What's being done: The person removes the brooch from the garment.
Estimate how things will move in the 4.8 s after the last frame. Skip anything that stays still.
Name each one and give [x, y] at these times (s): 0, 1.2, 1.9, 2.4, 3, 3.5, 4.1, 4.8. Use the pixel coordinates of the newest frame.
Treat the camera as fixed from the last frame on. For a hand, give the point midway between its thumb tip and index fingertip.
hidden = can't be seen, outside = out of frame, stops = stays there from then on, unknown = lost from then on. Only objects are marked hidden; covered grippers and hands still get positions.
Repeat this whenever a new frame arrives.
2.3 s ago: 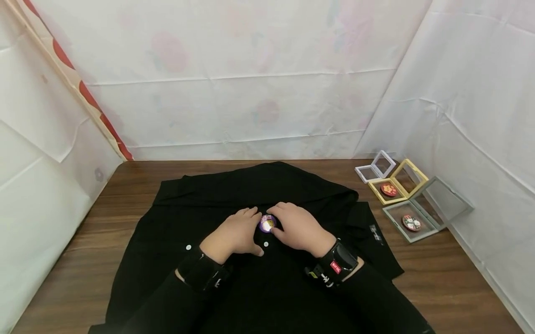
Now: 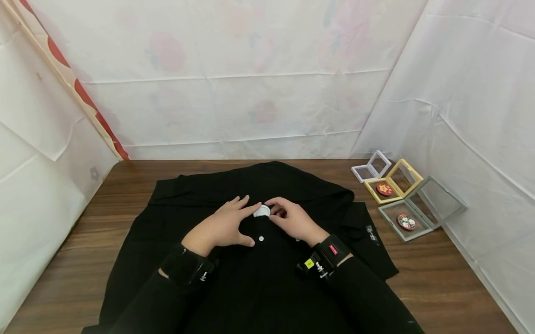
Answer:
right hand: [260, 212] [255, 226] [254, 230] stops

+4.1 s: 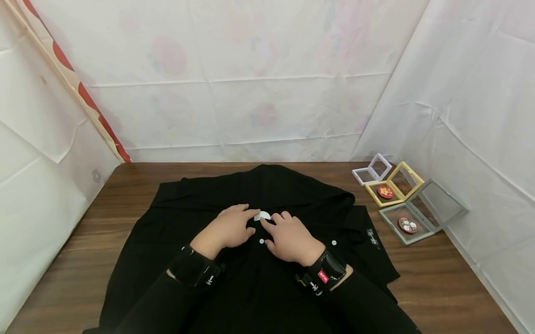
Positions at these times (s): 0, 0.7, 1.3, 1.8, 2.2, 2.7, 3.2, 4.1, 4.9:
purple and yellow round pin badge: [262, 217] [262, 217] [263, 216] [256, 217] [247, 218] [253, 217] [275, 219] [276, 214] [280, 215]
left hand: [250, 221] [252, 210] [253, 213] [246, 212] [239, 210] [245, 213] [260, 217] [261, 214] [265, 216]
right hand: [254, 231] [253, 232] [254, 233] [253, 231] [254, 233] [255, 235] [254, 236] [265, 228] [275, 221]

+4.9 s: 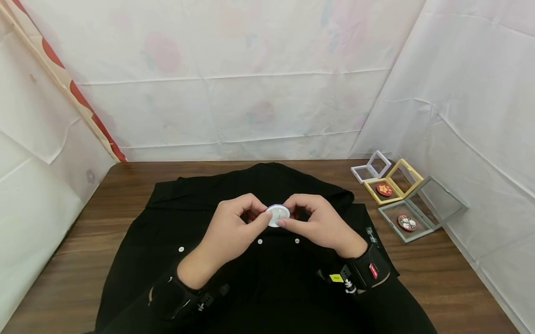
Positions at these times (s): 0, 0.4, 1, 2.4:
purple and yellow round pin badge: [278, 215] [280, 217] [279, 216] [289, 232]
left hand: [262, 217] [264, 219] [265, 219] [274, 232]

